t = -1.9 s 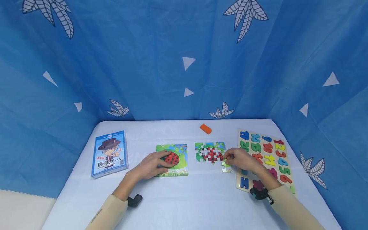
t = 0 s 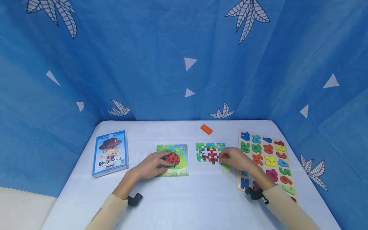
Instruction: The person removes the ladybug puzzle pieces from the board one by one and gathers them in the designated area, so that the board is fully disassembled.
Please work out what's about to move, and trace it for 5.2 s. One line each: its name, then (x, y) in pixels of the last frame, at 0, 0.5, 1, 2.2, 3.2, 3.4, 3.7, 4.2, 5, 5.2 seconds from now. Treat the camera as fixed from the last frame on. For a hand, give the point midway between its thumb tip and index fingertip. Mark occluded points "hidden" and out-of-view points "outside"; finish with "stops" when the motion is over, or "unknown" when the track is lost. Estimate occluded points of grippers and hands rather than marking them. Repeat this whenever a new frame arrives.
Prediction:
green grass-pattern jigsaw piece: (173, 172) (173, 172) (173, 172) (172, 172) (171, 172) (172, 172) (173, 170) (188, 168) (213, 170) (213, 170)
left hand: (170, 169) (169, 169) (164, 159) stops
right hand: (220, 162) (196, 164) (174, 169) (169, 169) (169, 170) (169, 169) (170, 169) (184, 166) (210, 168) (210, 168)

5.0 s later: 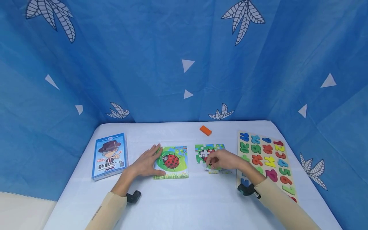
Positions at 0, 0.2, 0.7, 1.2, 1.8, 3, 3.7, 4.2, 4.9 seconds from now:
right hand: (209, 169) (210, 169) (209, 169) (209, 170) (209, 170) (204, 165) (172, 170) (162, 170) (160, 169)

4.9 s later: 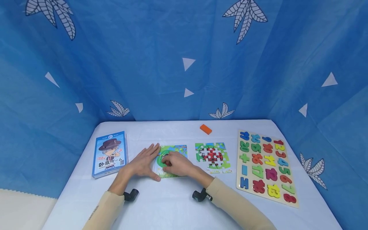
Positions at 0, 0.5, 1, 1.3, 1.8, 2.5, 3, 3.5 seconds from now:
green grass-pattern corner jigsaw piece: (162, 172) (162, 172) (167, 169) (178, 164) (198, 166) (202, 168) stops
right hand: (161, 168) (161, 166) (166, 163) (179, 159) (199, 160) (201, 164) stops

